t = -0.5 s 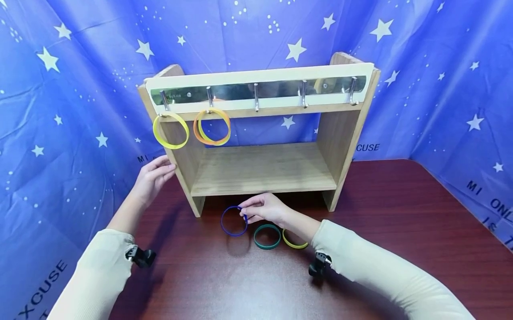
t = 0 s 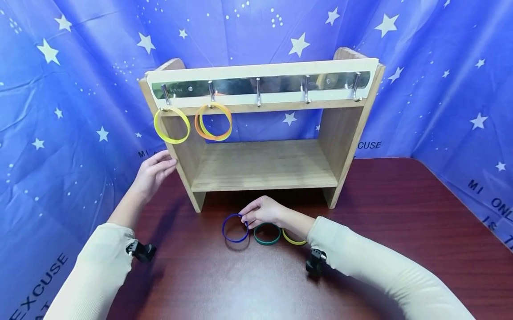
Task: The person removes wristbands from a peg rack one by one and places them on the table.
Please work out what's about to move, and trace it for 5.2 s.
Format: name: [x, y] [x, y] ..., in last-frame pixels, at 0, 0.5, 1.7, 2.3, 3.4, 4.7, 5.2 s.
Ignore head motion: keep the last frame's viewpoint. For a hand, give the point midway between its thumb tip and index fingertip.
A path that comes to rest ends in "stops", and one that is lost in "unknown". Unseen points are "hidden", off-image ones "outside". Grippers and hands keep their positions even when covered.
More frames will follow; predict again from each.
right hand: [245, 219] [249, 224] [253, 198] [251, 175] [236, 147] [230, 130] [233, 126]

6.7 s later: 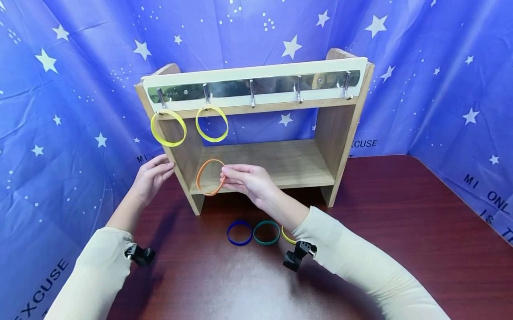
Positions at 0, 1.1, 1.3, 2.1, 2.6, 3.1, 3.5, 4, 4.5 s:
orange wristband: [211, 178] [211, 211] [208, 215] [209, 232] [210, 236] stops
right hand: [225, 170] [223, 202] [219, 209] [217, 225] [222, 221] [227, 209] [229, 192] [233, 155] [231, 139]

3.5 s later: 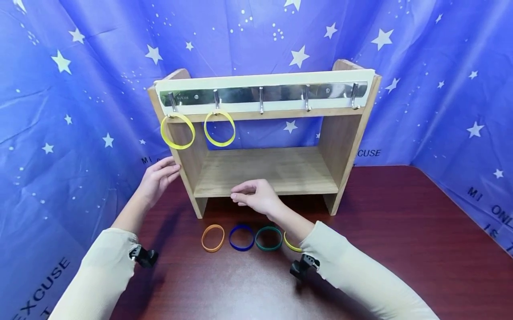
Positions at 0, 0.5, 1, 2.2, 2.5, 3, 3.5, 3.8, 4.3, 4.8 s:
yellow wristband: [220, 129] [220, 129] [220, 129] [219, 131] [221, 131] [220, 132] [216, 130] [216, 128] [216, 149] [213, 172]
right hand: [234, 195] [240, 159] [239, 143] [236, 139] [235, 138] [235, 137] [234, 133] [234, 133] [234, 152] [231, 173]

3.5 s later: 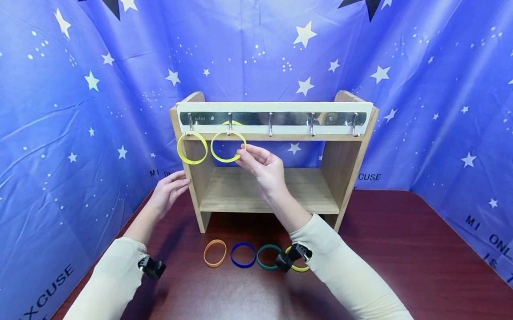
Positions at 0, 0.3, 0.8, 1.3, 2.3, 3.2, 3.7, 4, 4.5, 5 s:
yellow wristband: [228, 147] [229, 145] [227, 164] [223, 185] [208, 216] [190, 241] [187, 252] stops
right hand: [245, 150] [245, 150] [244, 167] [239, 187] [222, 214] [202, 235] [196, 246] [199, 244] [209, 230] [214, 213]

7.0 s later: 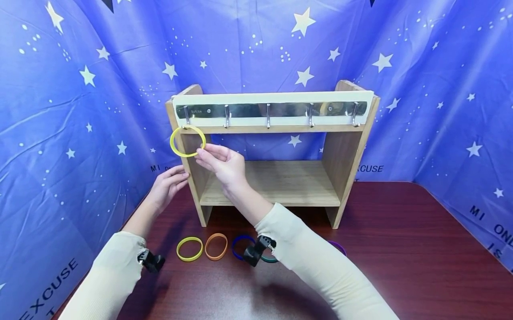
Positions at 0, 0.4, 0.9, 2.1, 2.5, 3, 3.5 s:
yellow wristband: [188, 141] [187, 138] [192, 153] [202, 217] [204, 231] [207, 259] [212, 278]
right hand: [203, 150] [203, 146] [209, 160] [217, 211] [218, 224] [218, 250] [222, 268]

